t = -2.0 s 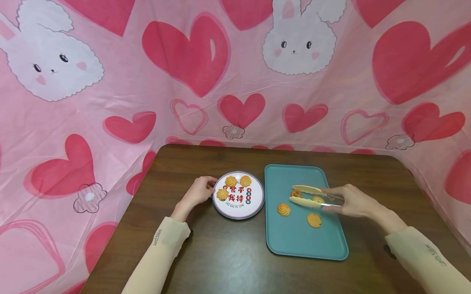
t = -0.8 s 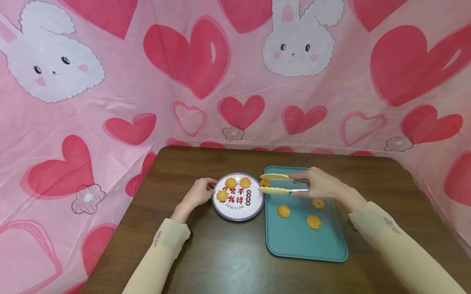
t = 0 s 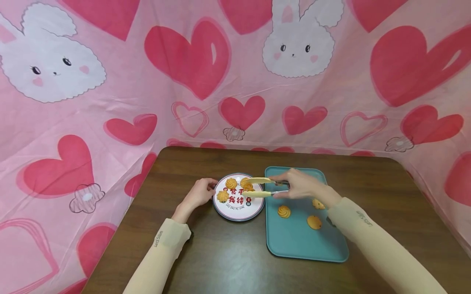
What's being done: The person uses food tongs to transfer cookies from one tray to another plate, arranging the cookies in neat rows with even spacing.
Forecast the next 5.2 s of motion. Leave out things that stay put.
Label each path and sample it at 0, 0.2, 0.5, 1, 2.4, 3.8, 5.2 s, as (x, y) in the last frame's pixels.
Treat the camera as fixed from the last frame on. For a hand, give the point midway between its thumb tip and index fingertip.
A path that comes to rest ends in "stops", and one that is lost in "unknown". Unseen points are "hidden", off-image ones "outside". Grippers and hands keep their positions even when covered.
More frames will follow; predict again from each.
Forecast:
yellow-tipped metal tongs: (267, 187) (264, 188) (260, 190) (256, 192) (256, 191) (314, 190) (340, 206)
brown bear-shaped cookie: (248, 187) (245, 188) (241, 190) (238, 192) stops
right hand: (272, 190) (268, 191) (263, 192) (258, 193) (258, 193) (319, 194) (347, 211)

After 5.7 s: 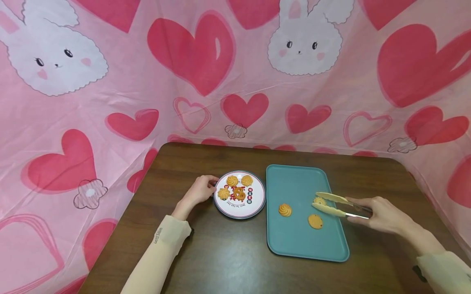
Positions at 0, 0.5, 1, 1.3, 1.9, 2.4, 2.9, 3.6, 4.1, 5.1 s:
yellow-tipped metal tongs: (343, 207) (344, 207) (342, 201) (337, 197) (314, 185) (296, 182) (284, 185) (274, 189) stops
pale round cookie: (319, 202) (320, 201) (318, 196) (313, 192) (291, 183) (276, 182) (264, 185) (257, 190) stops
right hand: (350, 212) (350, 212) (348, 207) (342, 201) (319, 189) (302, 185) (289, 188) (279, 192) stops

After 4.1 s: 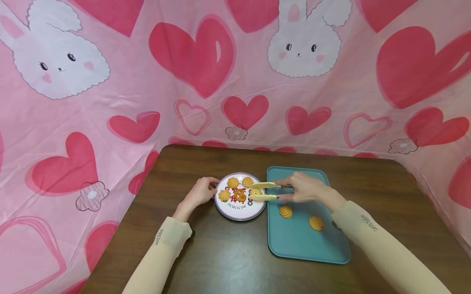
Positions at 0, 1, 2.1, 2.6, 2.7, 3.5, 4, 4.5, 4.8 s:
yellow-tipped metal tongs: (273, 191) (273, 192) (302, 198) (306, 207) (307, 208) (308, 214) stops
right hand: (277, 194) (278, 194) (307, 201) (312, 209) (313, 211) (314, 217) stops

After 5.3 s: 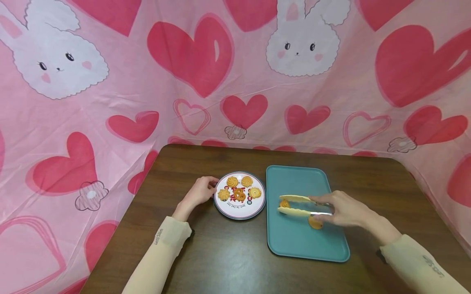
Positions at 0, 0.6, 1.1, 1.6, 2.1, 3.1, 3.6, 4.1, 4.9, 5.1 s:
yellow-tipped metal tongs: (306, 206) (299, 199) (279, 195) (262, 197) (252, 201) (248, 203) (248, 203) (248, 203) (261, 198) (273, 197)
golden swirl cookie: (284, 204) (277, 199) (258, 196) (243, 199) (235, 203) (231, 206) stops
right hand: (312, 211) (304, 204) (284, 199) (267, 199) (256, 203) (253, 204) (253, 204) (253, 204) (266, 200) (277, 199)

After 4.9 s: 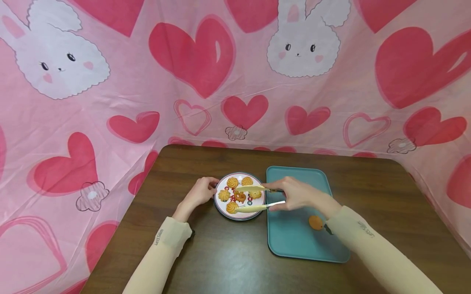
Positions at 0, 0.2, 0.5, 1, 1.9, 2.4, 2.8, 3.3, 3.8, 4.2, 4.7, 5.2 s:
yellow-tipped metal tongs: (261, 198) (273, 198) (288, 198) (312, 204) (337, 222) (341, 224) (341, 223) (341, 223) (337, 213) (324, 204) (303, 198) (284, 196)
golden round cookie: (316, 222) (316, 222) (316, 222) (316, 222) (316, 222) (316, 222) (316, 219) (316, 219) (312, 210) (300, 201) (281, 197) (263, 196)
right hand: (266, 200) (277, 200) (294, 201) (317, 207) (342, 226) (347, 228) (347, 228) (348, 229) (343, 219) (330, 209) (309, 202) (290, 200)

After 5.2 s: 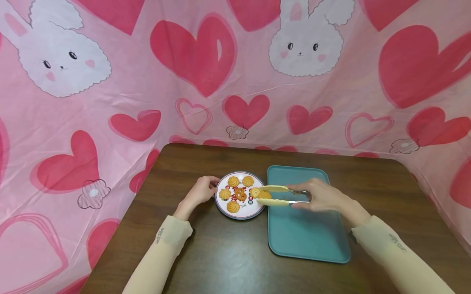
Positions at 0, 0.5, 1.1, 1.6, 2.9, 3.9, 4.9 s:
yellow-tipped metal tongs: (285, 196) (273, 199) (267, 203) (267, 203) (272, 198) (332, 176) (368, 201)
golden round cookie: (264, 196) (254, 200) (250, 205) stops
right hand: (290, 200) (277, 203) (272, 205) (272, 205) (277, 201) (338, 184) (375, 207)

